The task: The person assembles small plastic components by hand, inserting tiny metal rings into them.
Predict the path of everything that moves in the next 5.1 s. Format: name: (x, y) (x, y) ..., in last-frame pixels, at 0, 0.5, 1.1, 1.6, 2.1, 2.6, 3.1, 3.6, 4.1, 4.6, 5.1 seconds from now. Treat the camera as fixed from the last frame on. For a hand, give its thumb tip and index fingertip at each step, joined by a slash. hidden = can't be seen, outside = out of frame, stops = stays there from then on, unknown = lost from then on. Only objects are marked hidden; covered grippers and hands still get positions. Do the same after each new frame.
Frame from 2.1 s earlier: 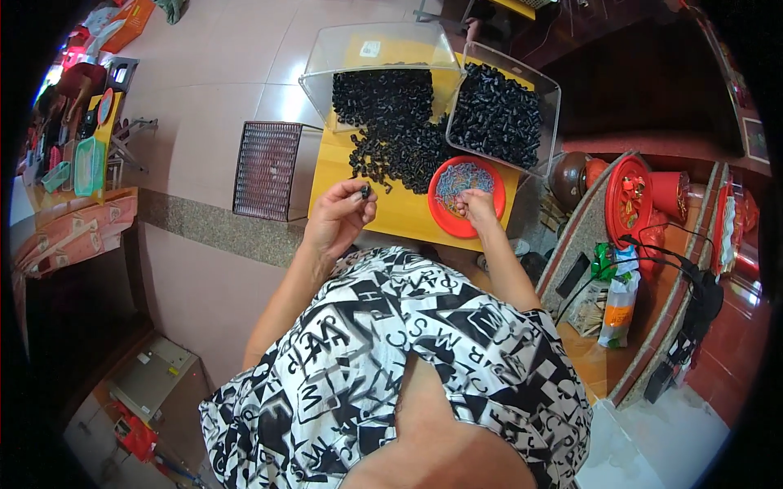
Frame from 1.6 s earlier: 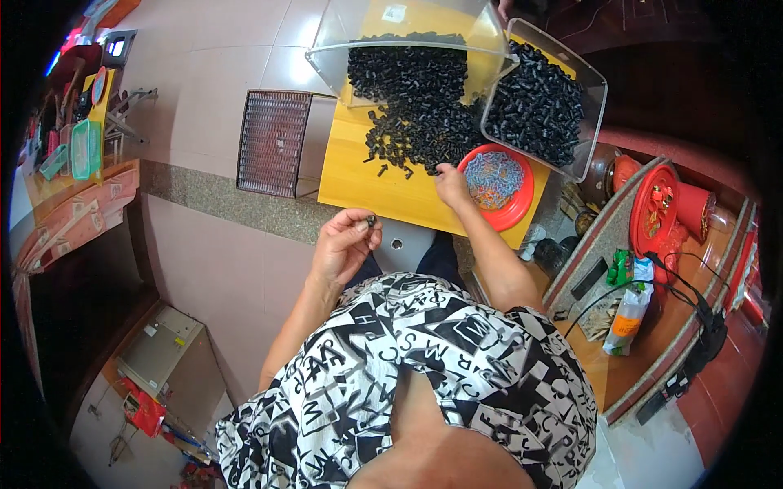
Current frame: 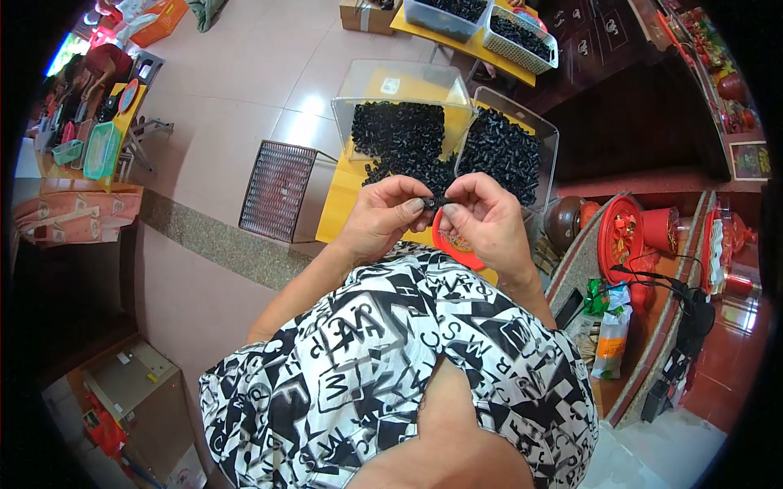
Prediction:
small black plastic housing: (428, 203) (421, 207) (411, 206) (416, 220) hidden hidden hidden hidden hidden hidden hidden
small black plastic housing: hidden hidden hidden hidden hidden hidden (365, 186) (363, 189) (413, 219) (448, 213) (450, 207)
left hand: (418, 203)/(427, 194) (413, 208)/(421, 198) (404, 207)/(408, 201) (413, 222)/(416, 216) (386, 217)/(387, 217) (354, 227)/(349, 225) (368, 191)/(364, 186) (365, 195)/(365, 192) (413, 223)/(412, 217) (449, 219)/(449, 209) (451, 215)/(453, 203)
right hand: (449, 208)/(448, 198) (436, 209)/(435, 205) (422, 209)/(422, 205) (419, 225)/(423, 218) (506, 173)/(503, 174) (457, 251)/(465, 250) (460, 254)/(467, 255) (465, 250)/(465, 249) (468, 238)/(469, 238) (478, 196)/(474, 200) (472, 201)/(472, 196)

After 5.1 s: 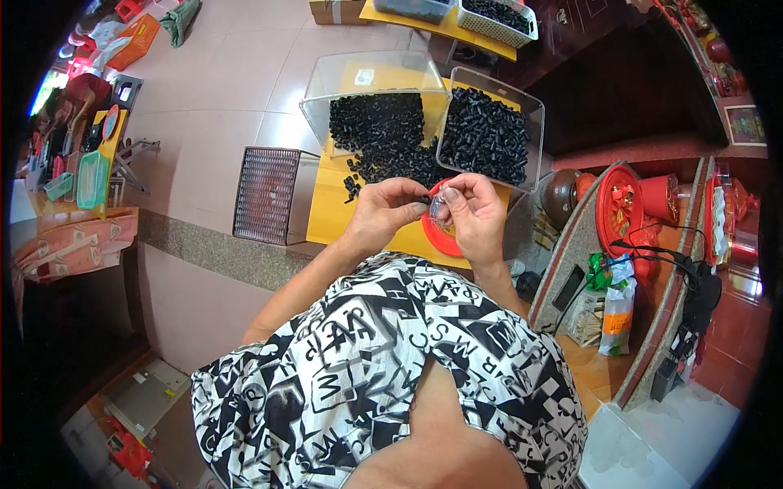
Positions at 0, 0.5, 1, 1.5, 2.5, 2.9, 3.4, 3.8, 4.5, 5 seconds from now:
small black plastic housing: (426, 200) (408, 200) (360, 197) (327, 227) (364, 204) (398, 217) (391, 230) (381, 230) (390, 221) hidden
small black plastic insert: hidden hidden hidden (408, 210) (398, 182) (409, 217) (397, 230) hidden hidden hidden
tiny metal ring: (442, 189) (413, 199) hidden hidden hidden hidden hidden hidden hidden hidden
left hand: (427, 209)/(429, 196) (409, 207)/(413, 195) (359, 204)/(363, 191) (324, 233)/(325, 222) (360, 210)/(361, 198) (389, 225)/(394, 208) (388, 233)/(390, 223) (376, 231)/(376, 224) (390, 226)/(393, 216) (355, 224)/(356, 223)
right hand: (447, 192)/(448, 187) (419, 206)/(415, 195) (454, 203)/(454, 198) (412, 213)/(414, 209) (404, 182)/(401, 175) (415, 221)/(414, 210) (405, 231)/(405, 225) (395, 228)/(391, 227) (396, 224)/(397, 217) (479, 196)/(479, 195)

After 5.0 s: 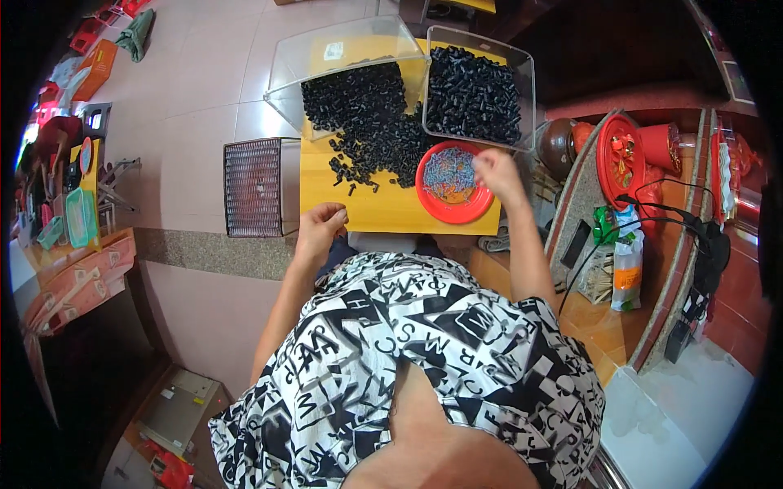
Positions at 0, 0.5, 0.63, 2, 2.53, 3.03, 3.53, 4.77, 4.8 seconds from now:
small black plastic housing: hidden hidden hidden (376, 163) (386, 182) (362, 180) (321, 210) (354, 192) (359, 189)
left hand: (347, 210)/(349, 208) (355, 214)/(356, 216) (350, 203)/(350, 204) (371, 164)/(371, 158) (378, 185)/(380, 175) (355, 184)/(360, 171) (310, 213)/(317, 200) (343, 193)/(350, 181) (346, 191)/(354, 179)
right hand: (477, 161)/(476, 160) (447, 211)/(451, 207) (447, 211)/(451, 208) (417, 186)/(415, 183) (398, 188)/(396, 184) (401, 163)/(399, 163) (391, 178)/(397, 173) (404, 173)/(400, 167) (407, 172)/(402, 166)

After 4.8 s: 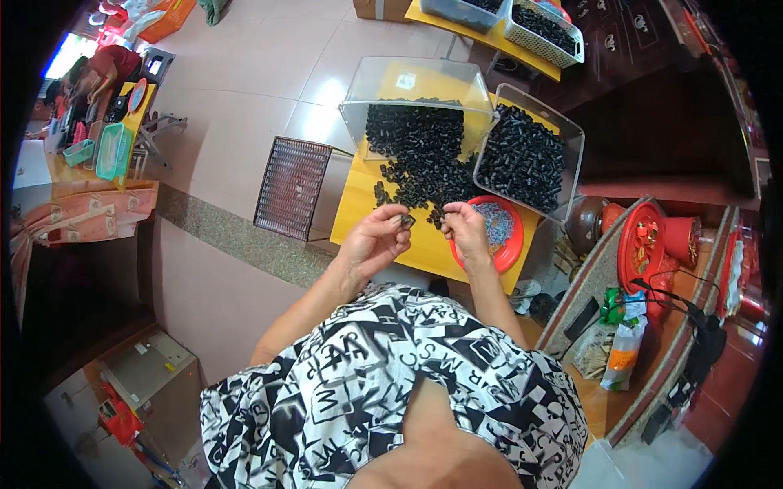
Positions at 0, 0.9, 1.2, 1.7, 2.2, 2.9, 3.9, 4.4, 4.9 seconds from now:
small black plastic housing: (406, 220) (445, 224) (447, 232) (439, 236) (441, 239) (433, 245) hidden hidden hidden
small black plastic insert: (443, 216) (473, 235) (460, 238) (449, 243) (447, 239) hidden hidden hidden hidden
left hand: (395, 219)/(404, 210) (432, 224)/(444, 212) (436, 233)/(445, 219) (426, 235)/(438, 221) (433, 241)/(440, 228) (430, 244)/(435, 235) (384, 221)/(385, 223) (385, 196)/(382, 191) (391, 178)/(389, 172)
right hand: (447, 215)/(444, 208) (475, 240)/(474, 228) (465, 247)/(467, 237) (454, 251)/(456, 243) (451, 246)/(454, 243) (439, 251)/(442, 244) (478, 244)/(484, 240) (469, 251)/(479, 248) (476, 254)/(478, 252)

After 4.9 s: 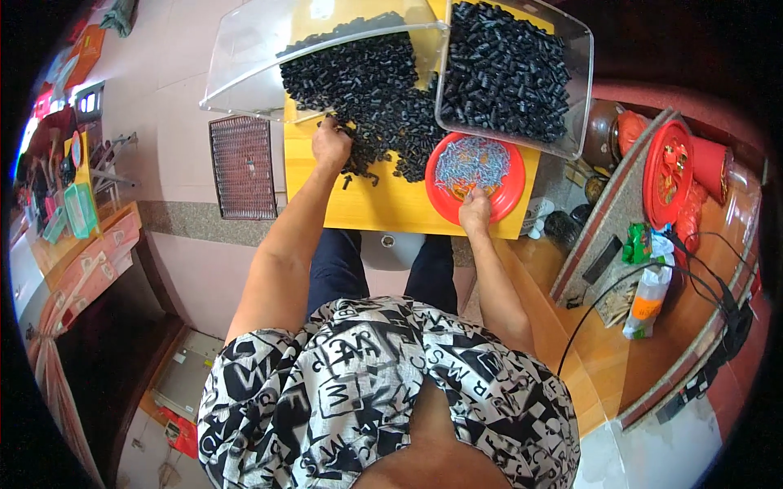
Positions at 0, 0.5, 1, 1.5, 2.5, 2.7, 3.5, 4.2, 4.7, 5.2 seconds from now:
small black plastic housing: hidden (376, 183) (418, 234) (397, 254) (321, 269) (332, 270) (348, 255) (324, 258) (296, 269) (288, 267)
tiny metal ring: hidden hidden (427, 234) (419, 251) (363, 277) (359, 273) (356, 273) hidden hidden hidden
left hand: (339, 132)/(336, 124) (374, 185)/(376, 180) (425, 245)/(433, 224) (395, 264)/(398, 250) (313, 273)/(314, 259) (319, 273)/(320, 259) (339, 258)/(336, 248) (312, 259)/(319, 244) (287, 272)/(291, 260) (277, 272)/(283, 257)
right hand: (468, 196)/(470, 193) (469, 194)/(465, 193) (435, 240)/(427, 243) (415, 259)/(414, 245) (361, 281)/(361, 271) (358, 277)/(356, 266) (362, 280)/(357, 266) (458, 172)/(454, 174) (408, 172)/(407, 165) (399, 169)/(401, 164)

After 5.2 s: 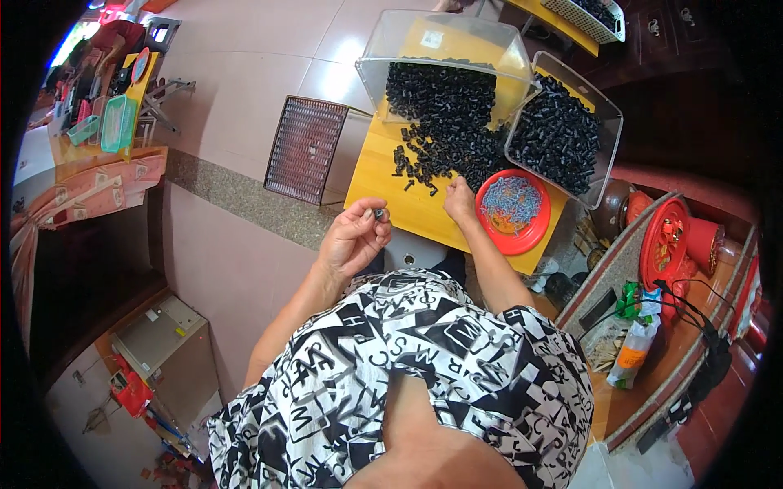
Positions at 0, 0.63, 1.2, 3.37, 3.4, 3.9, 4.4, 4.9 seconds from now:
small black plastic housing: (379, 214) (437, 242) (430, 260) hidden hidden hidden hidden hidden
small black plastic insert: (451, 180) (462, 243) (438, 261) hidden hidden hidden hidden hidden
small black plastic housing: hidden hidden hidden hidden hidden hidden (436, 175) (456, 199)
left hand: (368, 215)/(377, 205) (422, 244)/(436, 227) (426, 263)/(432, 251) (394, 173)/(394, 173) (394, 168)/(393, 167) (395, 152)/(394, 147) (431, 173)/(432, 167) (450, 199)/(456, 190)
right hand: (452, 189)/(454, 186) (469, 247)/(466, 229) (444, 265)/(442, 260) (492, 234)/(492, 231) (493, 235)/(493, 231) (486, 243)/(487, 245) (472, 214)/(473, 209) (472, 218)/(470, 214)

